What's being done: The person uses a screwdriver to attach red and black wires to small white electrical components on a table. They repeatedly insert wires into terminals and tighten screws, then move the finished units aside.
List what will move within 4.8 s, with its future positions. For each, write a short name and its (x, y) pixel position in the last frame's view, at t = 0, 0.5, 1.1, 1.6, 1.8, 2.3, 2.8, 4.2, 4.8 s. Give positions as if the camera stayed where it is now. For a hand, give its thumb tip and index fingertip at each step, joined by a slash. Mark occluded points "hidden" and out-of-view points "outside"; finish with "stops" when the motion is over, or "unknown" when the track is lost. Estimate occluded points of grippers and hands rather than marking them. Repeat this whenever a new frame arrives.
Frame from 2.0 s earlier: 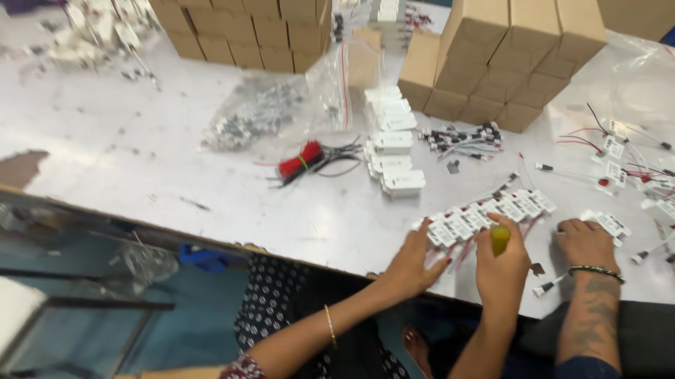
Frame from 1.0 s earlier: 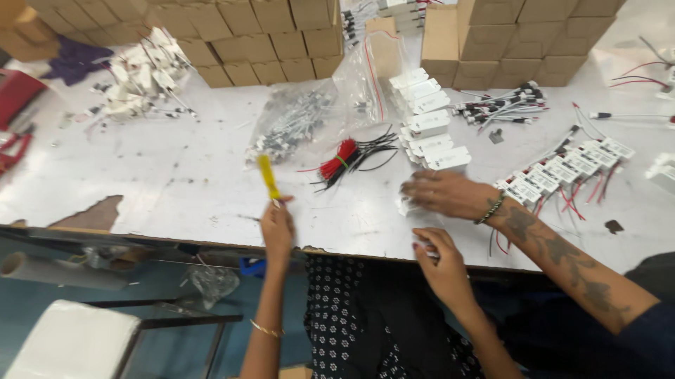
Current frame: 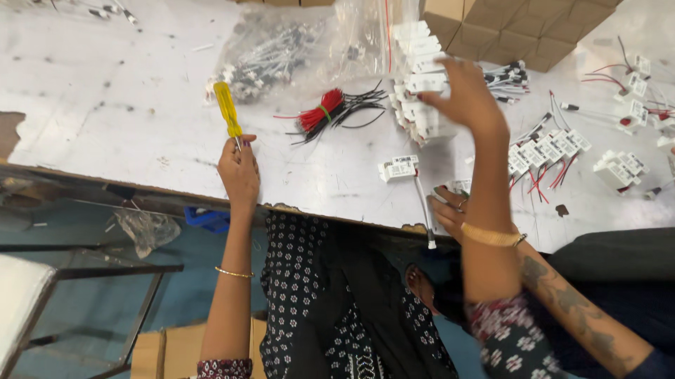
yellow-handled screwdriver: (234, 133) (235, 135) (233, 132) (234, 134) (234, 134) (234, 134) (373, 245) (442, 192) (388, 203)
white driver module with cable: (399, 167) (364, 173) (325, 181) stops
left hand: (247, 143)/(254, 139) (248, 143)/(255, 141) (245, 142)/(251, 140) (248, 142)/(253, 139) (248, 142)/(252, 140) (241, 138)/(253, 141) (363, 254)/(368, 259) outside (413, 208)/(418, 201)
right hand: (409, 100)/(429, 59) (361, 191)/(358, 160) (400, 211)/(396, 186) (420, 223)/(434, 196) (423, 216)/(444, 189) (411, 216)/(415, 197) (400, 230)/(393, 208) (462, 200)/(472, 197) (397, 226)/(390, 215)

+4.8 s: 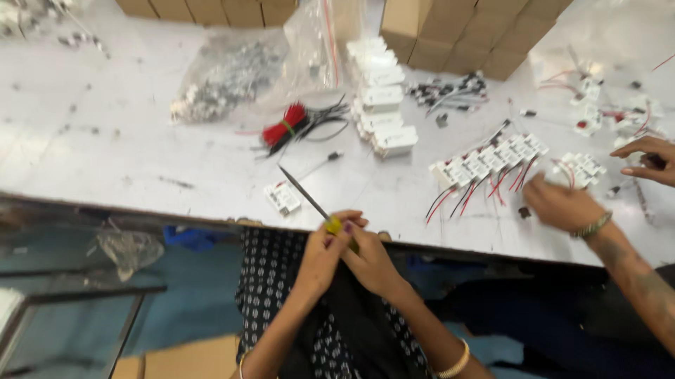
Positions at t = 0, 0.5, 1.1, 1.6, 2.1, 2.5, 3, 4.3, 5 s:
yellow-handled screwdriver: (327, 218) (272, 199) (411, 215) (401, 215) (295, 106) (306, 115) (412, 156) (344, 169) (342, 171)
white driver module with cable: (283, 197) (283, 197) (312, 179) (315, 190) stops
red and black wire pair: hidden hidden hidden hidden hidden hidden (274, 121) (270, 196) (274, 199)
left hand: (348, 222)/(358, 215) (277, 204)/(287, 193) (323, 185)/(311, 146) (308, 122)/(310, 109) (278, 117)/(267, 112) (284, 118)/(272, 117) (273, 118)/(287, 115) (282, 198)/(282, 195) (282, 198)/(282, 196)
right hand: (336, 241)/(332, 230) (301, 222)/(299, 205) (457, 181)/(440, 188) (434, 172)/(423, 182) (295, 108)/(296, 108) (313, 119)/(308, 113) (384, 132)/(384, 143) (361, 129)/(347, 147) (391, 152)/(354, 168)

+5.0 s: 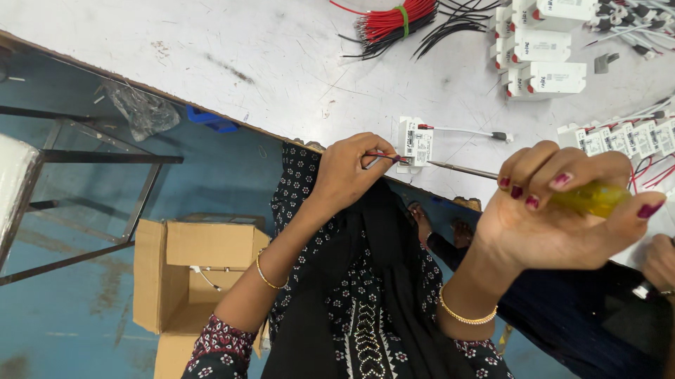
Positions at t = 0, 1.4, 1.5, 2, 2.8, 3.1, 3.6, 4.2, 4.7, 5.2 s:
yellow-handled screwdriver: (533, 185) (518, 196) (516, 198) (503, 192) (498, 184) (490, 177) (490, 177) (475, 199) (409, 252) (416, 277)
red and black wire pair: (380, 157) (382, 146) (382, 145) (383, 149) (383, 148) (383, 147) (384, 151) (364, 155) (384, 215) (402, 227)
left hand: (392, 160)/(390, 155) (392, 148)/(389, 147) (393, 149)/(388, 147) (393, 152)/(388, 151) (394, 151)/(389, 149) (393, 150)/(388, 149) (396, 155)/(392, 152) (355, 137)/(374, 154) (355, 191)/(379, 197) (397, 272)/(393, 265)
right hand: (660, 209)/(559, 192) (673, 256)/(555, 224) (669, 262)/(558, 226) (652, 241)/(539, 227) (633, 221)/(534, 218) (622, 204)/(523, 206) (607, 203)/(516, 202) (443, 178)/(441, 182) (391, 240)/(394, 232) (404, 279)/(406, 273)

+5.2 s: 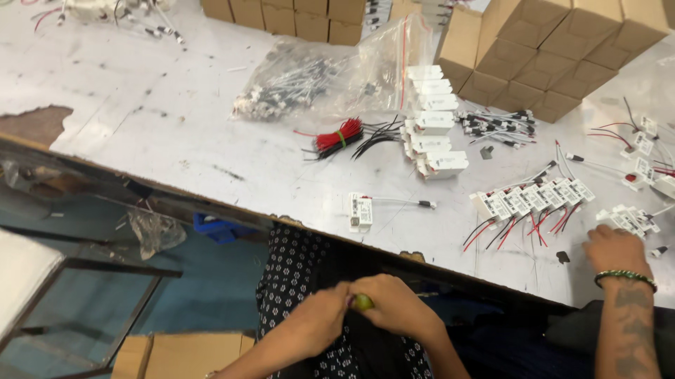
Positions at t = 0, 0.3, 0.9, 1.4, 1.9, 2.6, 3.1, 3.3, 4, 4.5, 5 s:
yellow-handled screwdriver: (363, 302) (403, 258) (394, 172) (385, 178) (385, 186) (409, 206) (391, 195) (393, 199) (387, 194) (392, 195) (388, 199)
red and black wire pair: (336, 244) (346, 249) (314, 183) (316, 178) (315, 180) (318, 184) (320, 189) (317, 193) (313, 193) (326, 196) (334, 214)
left hand: (346, 300)/(345, 299) (329, 250)/(336, 263) (329, 205)/(328, 204) (337, 205)/(336, 202) (340, 205)/(337, 200) (344, 207)/(340, 203) (346, 206)/(343, 201) (330, 201)/(337, 202) (337, 204)/(333, 203) (344, 207)/(339, 210) (351, 213)/(346, 212)
right hand: (352, 305)/(354, 300) (378, 255)/(379, 261) (445, 139)/(427, 161) (424, 151)/(411, 174) (435, 180)/(415, 197) (455, 191)/(444, 214) (451, 188)/(427, 204) (453, 182)/(431, 205) (446, 183)/(423, 199) (457, 187)/(428, 198) (433, 181)/(413, 201)

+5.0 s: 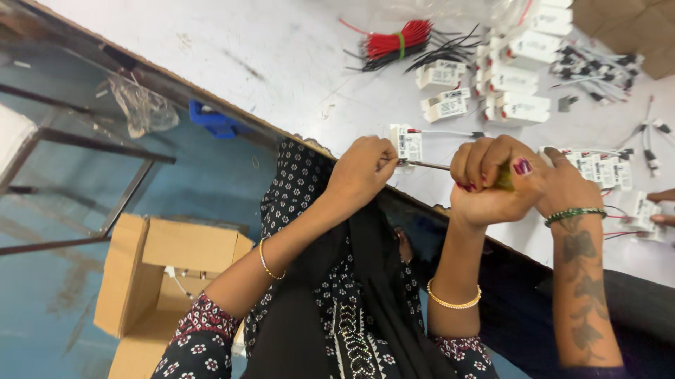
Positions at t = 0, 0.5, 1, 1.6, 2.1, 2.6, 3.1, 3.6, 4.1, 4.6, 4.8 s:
yellow-handled screwdriver: (464, 172) (427, 168) (443, 190) (537, 181) (533, 158) (496, 192) (472, 207) (320, 91) (295, 63) (298, 62) (301, 61)
white driver module with cable: (407, 145) (400, 144) (423, 165) (532, 163) (585, 142) (649, 117) stops
red and black wire pair: (386, 172) (381, 181) (377, 190) (486, 185) (522, 171) (564, 154) (613, 135) stops
white driver module: (440, 74) (440, 74) (440, 74) (440, 74) (441, 84) (396, 119) (388, 117) stops
white driver module: (445, 105) (445, 105) (445, 105) (445, 105) (443, 107) (407, 137) stops
left hand: (395, 163)/(389, 160) (383, 168)/(384, 163) (353, 120)/(355, 121) (369, 126)/(369, 115) (452, 127)/(459, 65) (423, 155)/(410, 103) (446, 219)/(439, 172) (335, 100)/(351, 105) (312, 75)/(321, 74) (317, 76)/(324, 72) (319, 75)/(325, 71)
right hand: (544, 173)/(493, 180) (408, 153)/(428, 156) (422, 182)/(441, 183) (525, 167)/(558, 166) (513, 153)/(551, 131) (480, 167)/(476, 159) (486, 161)/(466, 161) (509, 120)/(551, 76) (490, 66)/outside (502, 74)/outside (502, 78)/outside

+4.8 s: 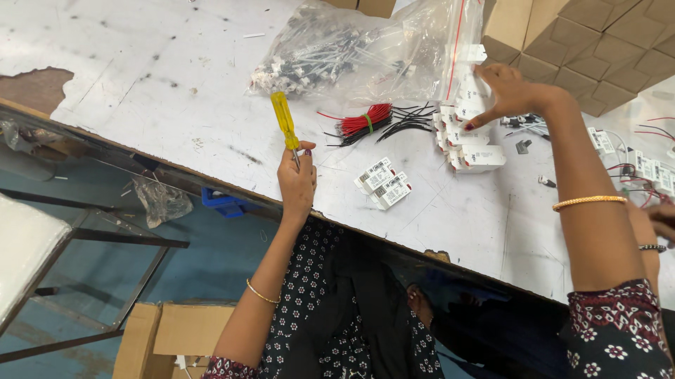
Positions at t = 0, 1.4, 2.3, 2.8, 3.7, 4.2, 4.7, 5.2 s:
yellow-handled screwdriver: (292, 143) (290, 152) (300, 149) (379, 171) (383, 164) (382, 165) (384, 155) (420, 261)
white driver module: (376, 176) (376, 176) (376, 176) (382, 179) (385, 170) (387, 167) (394, 157) (384, 162)
white driver module: (391, 191) (391, 191) (391, 191) (392, 193) (396, 180) (395, 179) (401, 173) (393, 179)
white driver module: hidden (442, 210) (420, 197) (420, 197) (420, 197) (420, 197) (417, 193) (411, 202)
white driver module: hidden (467, 225) (442, 224) (435, 234) (446, 214) (444, 207) (430, 215) (433, 222)
white driver module: hidden (493, 237) (475, 231) (465, 220) (476, 204) (471, 215) (442, 234) (443, 239)
left hand: (308, 152)/(313, 148) (305, 160)/(311, 157) (316, 160)/(318, 158) (405, 209)/(376, 166) (411, 195)/(382, 159) (408, 189)/(383, 159) (406, 177)/(386, 155) (434, 263)/(443, 257)
right hand: (463, 133)/(470, 62) (508, 235)/(473, 207) (497, 228)/(460, 222) (493, 221)/(477, 225) (433, 236)/(456, 199) (462, 231)/(476, 197) (446, 237)/(463, 219) (397, 169)/(395, 149)

